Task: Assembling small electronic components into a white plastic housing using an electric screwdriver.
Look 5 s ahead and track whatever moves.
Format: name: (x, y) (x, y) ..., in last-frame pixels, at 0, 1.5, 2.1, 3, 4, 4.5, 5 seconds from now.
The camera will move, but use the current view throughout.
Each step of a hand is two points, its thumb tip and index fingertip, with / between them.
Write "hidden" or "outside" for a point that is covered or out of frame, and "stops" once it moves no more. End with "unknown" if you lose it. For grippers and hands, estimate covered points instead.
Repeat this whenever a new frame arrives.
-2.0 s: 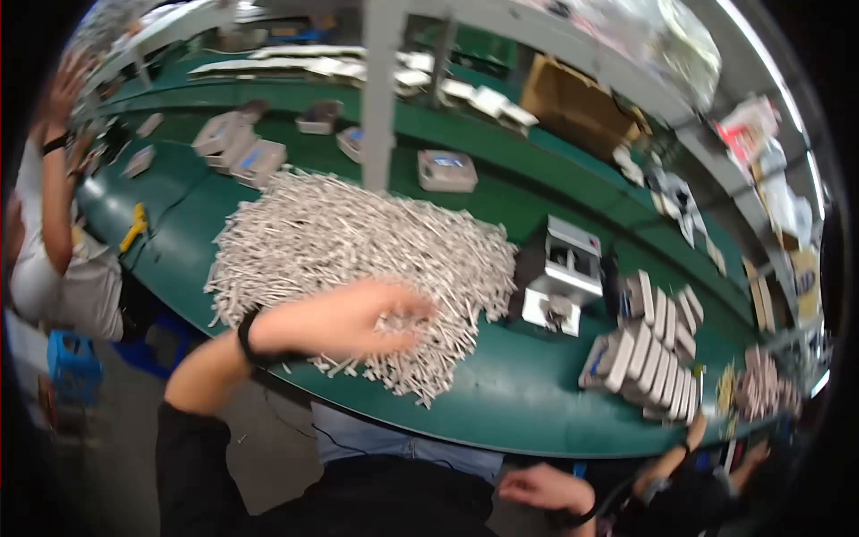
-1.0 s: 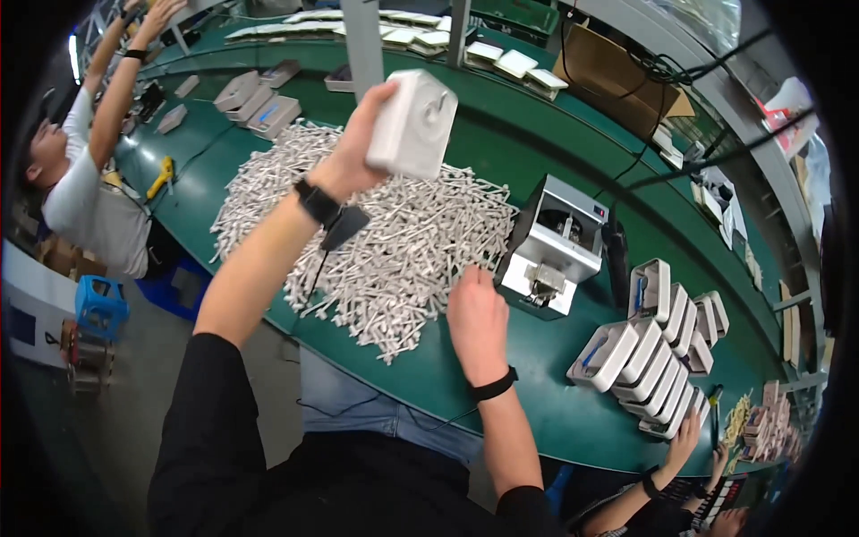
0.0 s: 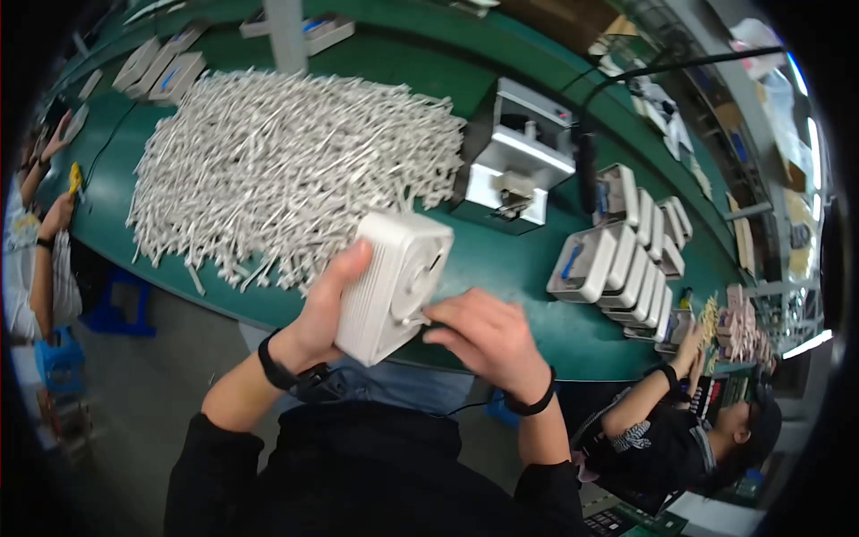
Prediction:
white plastic housing: (393, 286) (464, 319) (454, 323) (521, 284) (578, 280) stops
black electric screwdriver: (585, 168) (537, 289) (516, 281) (581, 162) (602, 154) stops
white plastic housing: (615, 196) (615, 196) (615, 196) (615, 196) (627, 199) (593, 186) (587, 187)
white plastic housing: hidden hidden hidden (697, 281) (656, 257) (655, 231) (643, 232)
white plastic housing: hidden hidden hidden (680, 234) (680, 234) (680, 234) (660, 229)
left hand: (369, 246)/(419, 236) (456, 359)/(431, 268) (454, 358)/(432, 268) (508, 285)/(521, 245) (635, 227)/(634, 181) (621, 185)/(600, 156) (609, 192)/(587, 154)
right hand: (467, 302)/(471, 288) (497, 292)/(538, 257) (480, 280)/(514, 255) (582, 153)/(605, 130) (659, 264)/(670, 257) (640, 235)/(656, 233) (658, 237)/(680, 221)

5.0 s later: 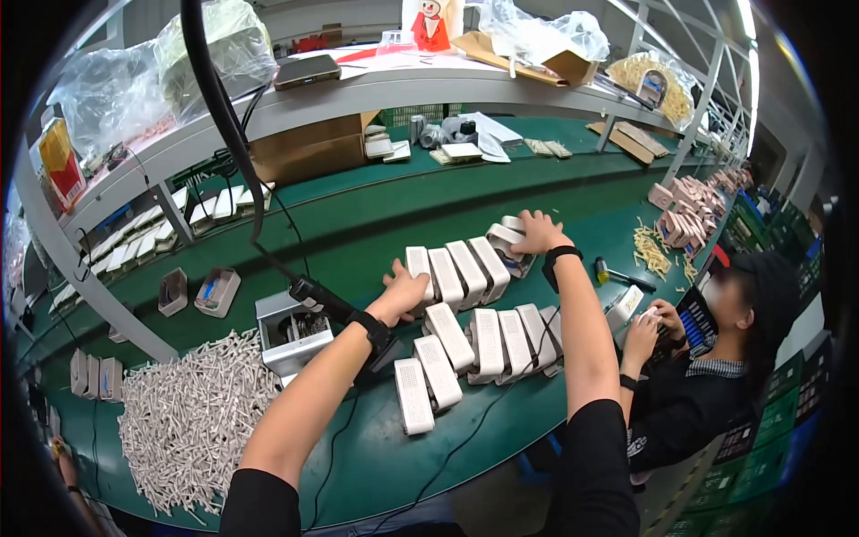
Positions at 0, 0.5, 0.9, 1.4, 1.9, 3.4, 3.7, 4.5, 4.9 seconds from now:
white plastic housing: (413, 396) (413, 396) (413, 396) (413, 396) (413, 396) (409, 385) (413, 373) (370, 308) (370, 308)
white plastic housing: (216, 291) (216, 291) (216, 291) (216, 291) (216, 291) (216, 291) (216, 291) (216, 291) (285, 256)
white plastic housing: (438, 372) (438, 372) (438, 372) (438, 372) (438, 372) (440, 375) (444, 368) (398, 297) (398, 297)
white plastic housing: (450, 337) (450, 337) (450, 337) (450, 337) (450, 337) (442, 332) (469, 355) (450, 281) (450, 281)
white plastic housing: (419, 275) (424, 269) (418, 269) (447, 262) (473, 253) stops
white plastic housing: (444, 278) (444, 278) (444, 278) (475, 267) (494, 254) (501, 247) stops
white plastic housing: (466, 273) (466, 273) (466, 273) (497, 262) (518, 252) (523, 245) stops
white plastic housing: (489, 267) (489, 267) (489, 267) (515, 255) (535, 243) stops
white plastic housing: (507, 244) (515, 258) (509, 258) (530, 244) (547, 234) (554, 235) stops
white plastic housing: (518, 228) (530, 248) (535, 248) (548, 242) (560, 229) stops
left hand: (426, 271)/(393, 254) (426, 274)/(405, 254) (429, 274)/(410, 264) (463, 262)/(447, 249) (485, 251)/(465, 253) (432, 411)/(425, 342) (447, 420)/(441, 367) (392, 366)/(404, 343) (295, 280)/(261, 255)
right hand: (511, 252)/(524, 215) (508, 240)/(533, 233) (529, 228)/(532, 232) (491, 271)/(526, 232) (512, 269)/(537, 224) (462, 355)/(466, 323) (469, 390)/(473, 353) (458, 319)/(457, 280) (347, 439)/(337, 431)

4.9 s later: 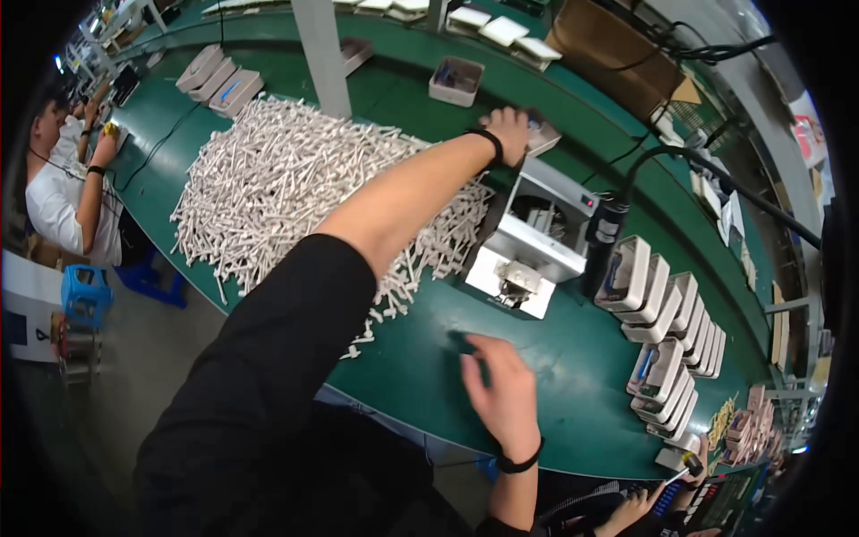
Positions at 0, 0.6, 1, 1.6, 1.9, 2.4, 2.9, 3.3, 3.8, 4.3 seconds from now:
white plastic housing: (534, 134) (347, 56) (267, 349) (320, 331) (326, 325) (321, 315) (318, 321) (287, 318) (301, 340) (374, 360)
white plastic arm piece: hidden hidden hidden hidden hidden hidden hidden (464, 114) (356, 398) (394, 393)
left hand: (527, 162)/(512, 112) (325, 84)/(352, 51) (232, 394)/(283, 327) (308, 384)/(346, 319) (309, 375)/(349, 318) (298, 356)/(348, 312) (293, 345)/(341, 309) (252, 312)/(329, 284) (253, 364)/(346, 300) (320, 379)/(400, 332)
right hand: (478, 359)/(479, 346) (306, 360)/(282, 323) (314, 275)/(303, 237) (453, 215)/(448, 188) (519, 167)/(526, 167) (545, 162)/(552, 163) (495, 147)/(507, 142) (465, 95)/(476, 99) (377, 383)/(378, 375) (415, 390)/(418, 391)

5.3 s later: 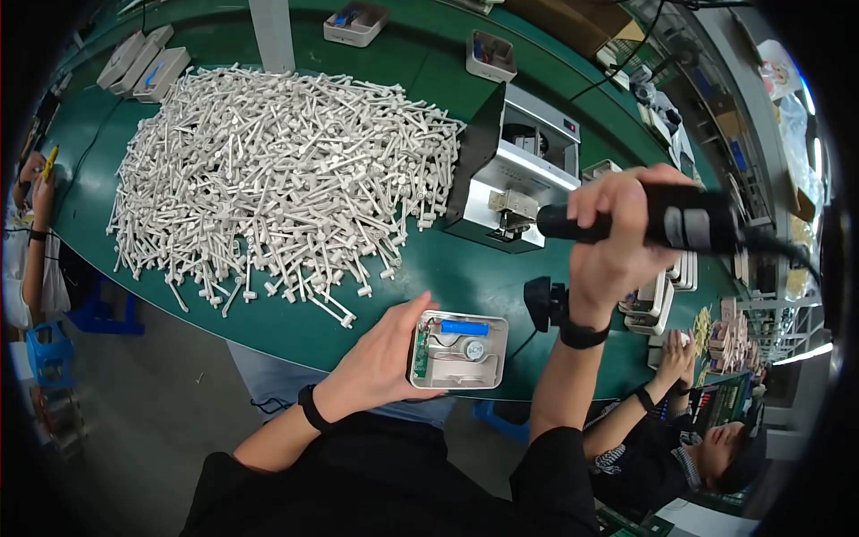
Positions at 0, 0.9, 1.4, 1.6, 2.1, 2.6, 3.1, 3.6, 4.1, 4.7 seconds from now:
black electric screwdriver: (642, 222) (542, 362) (535, 351) (557, 353) (671, 473) (650, 283) (602, 173) (595, 169) stops
white plastic housing: (458, 350) (449, 353) (441, 350) (453, 354) (611, 294) (632, 295) stops
white plastic housing: (491, 55) (491, 55) (491, 55) (491, 55) (491, 55) (491, 55) (559, 75) outside (331, 272) (421, 321)
white plastic arm piece: hidden hidden hidden hidden hidden hidden hidden (398, 260) (458, 267) (434, 326)
left hand: (442, 387)/(431, 292) (445, 387)/(437, 289) (440, 385)/(435, 289) (444, 384)/(450, 291) (603, 306)/(593, 277) (534, 28)/(518, 39) (564, 97)/(547, 78) outside (246, 316)/(333, 226) (393, 320)/(437, 277)
right hand: (632, 188)/(654, 170) (511, 373)/(549, 335) (509, 345)/(537, 322) (506, 325)/(533, 311) (677, 482)/(692, 466) (642, 281)/(660, 252) (585, 178)/(603, 144) (406, 254)/(410, 246) (473, 299)/(475, 286) (431, 363)/(437, 351)

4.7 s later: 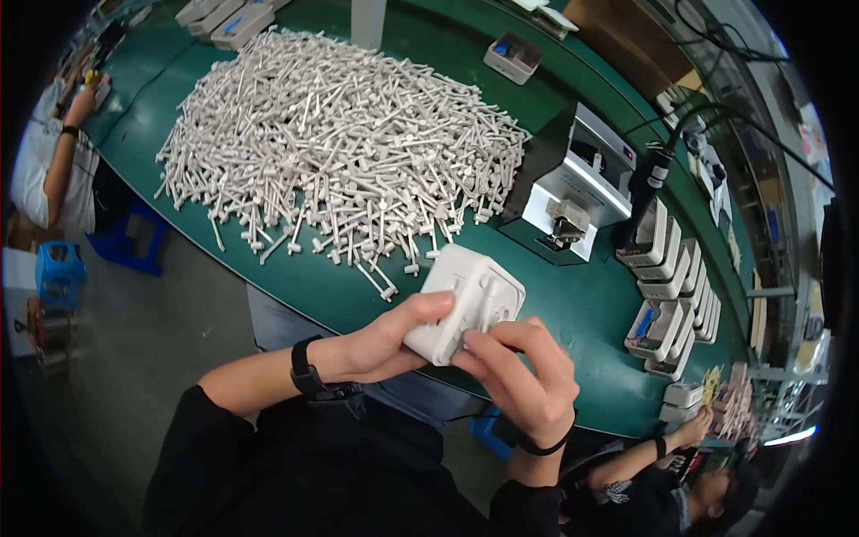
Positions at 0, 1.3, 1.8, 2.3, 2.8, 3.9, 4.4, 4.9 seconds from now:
black electric screwdriver: (643, 192) (643, 192) (711, 286) (662, 282) (558, 408) (542, 394) (527, 393) (696, 396)
white plastic housing: (464, 306) (495, 300) (484, 331) (485, 333) (489, 334) (490, 334) (489, 336) (477, 331)
left hand: (446, 292)/(485, 269) (484, 361)/(518, 254) (471, 380)/(484, 274) (468, 381)/(485, 289) (467, 382)/(485, 293) (466, 381)/(488, 291) (465, 383)/(487, 296) (463, 380)/(470, 282)
right hand: (468, 346)/(480, 332) (652, 234)/(662, 233) (707, 239)/(716, 233) (696, 251)/(693, 246) (537, 465)/(564, 396) (508, 442)/(553, 391) (510, 444)/(531, 390) (711, 416)/(726, 360)

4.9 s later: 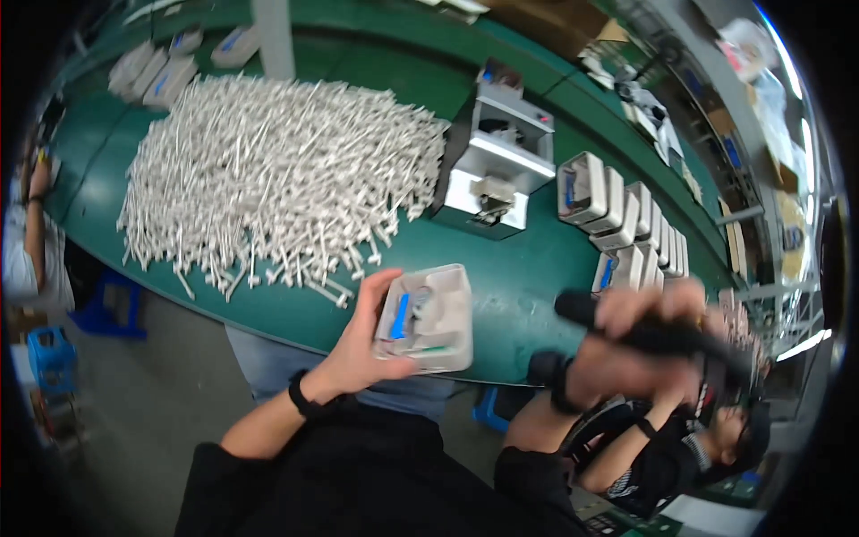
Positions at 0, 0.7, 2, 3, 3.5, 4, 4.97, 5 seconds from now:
black electric screwdriver: (644, 333) (558, 152) (558, 152) (558, 152) (558, 152) (558, 152) (585, 180) (586, 189)
white plastic housing: (425, 320) (492, 284) (598, 277) (598, 277) (598, 277) (598, 277) hidden hidden
white plastic housing: (501, 78) (501, 78) outside (333, 309) (400, 333) (439, 322) (436, 330) (433, 330)
white plastic arm piece: hidden hidden hidden (430, 244) (415, 359) hidden hidden hidden
left hand: (422, 367)/(409, 276) (501, 358)/(473, 233) outside (270, 332)/(336, 254) (376, 370)/(392, 273) (433, 373)/(423, 262) (424, 364)/(418, 280) (424, 365)/(418, 282)
right hand: (668, 349)/(674, 291) (518, 335)/(528, 287) (458, 308)/(462, 289) (414, 271)/(416, 270) (408, 381)/(409, 379) (445, 371)/(452, 376) (567, 158)/(577, 151) (577, 162)/(587, 156)

